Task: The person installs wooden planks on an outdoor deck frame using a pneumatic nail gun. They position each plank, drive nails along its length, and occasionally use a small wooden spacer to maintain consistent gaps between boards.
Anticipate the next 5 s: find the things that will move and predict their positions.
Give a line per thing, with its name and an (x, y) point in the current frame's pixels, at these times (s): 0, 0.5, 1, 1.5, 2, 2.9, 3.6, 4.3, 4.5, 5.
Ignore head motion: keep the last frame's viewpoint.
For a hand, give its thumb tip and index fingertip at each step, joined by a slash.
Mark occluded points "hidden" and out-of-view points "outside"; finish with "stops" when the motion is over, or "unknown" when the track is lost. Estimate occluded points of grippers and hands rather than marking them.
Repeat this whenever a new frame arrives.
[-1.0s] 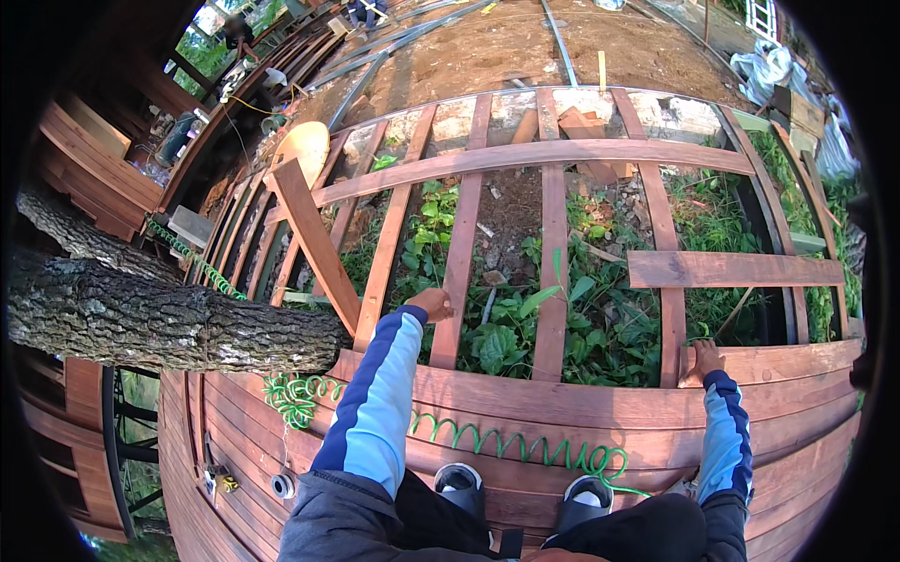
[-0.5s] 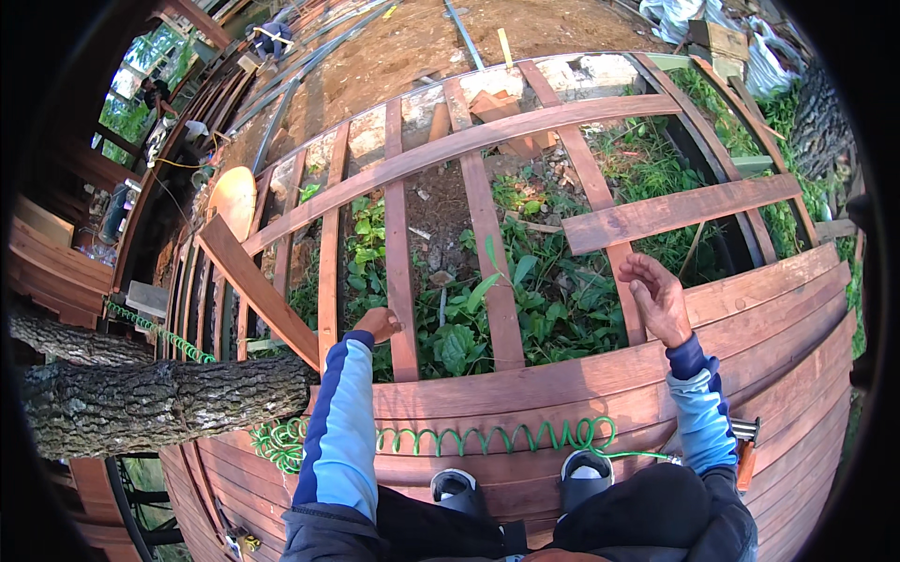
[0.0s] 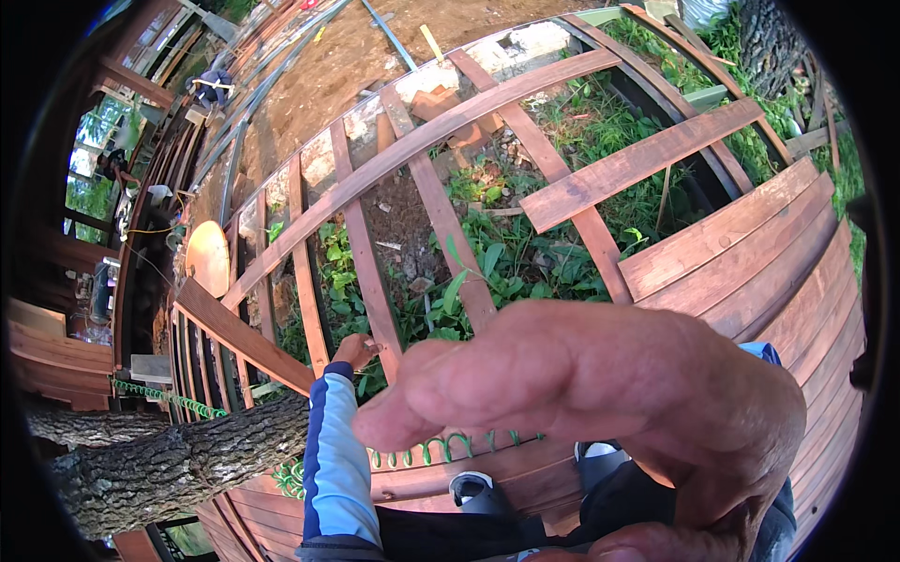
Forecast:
left hand: (382, 347)/(371, 344) (378, 346)/(367, 344) (384, 332)/(374, 333) (399, 310)/(390, 308) (377, 328)/(371, 329) stops
right hand: (551, 561)/(405, 295) (569, 532)/(422, 382) (537, 246)/(534, 236) (497, 139)/(499, 137) (563, 224)/(559, 216) (562, 228)/(558, 220) (558, 229)/(553, 221) (552, 226)/(552, 223) (553, 228)/(555, 229) (560, 229)/(559, 226)

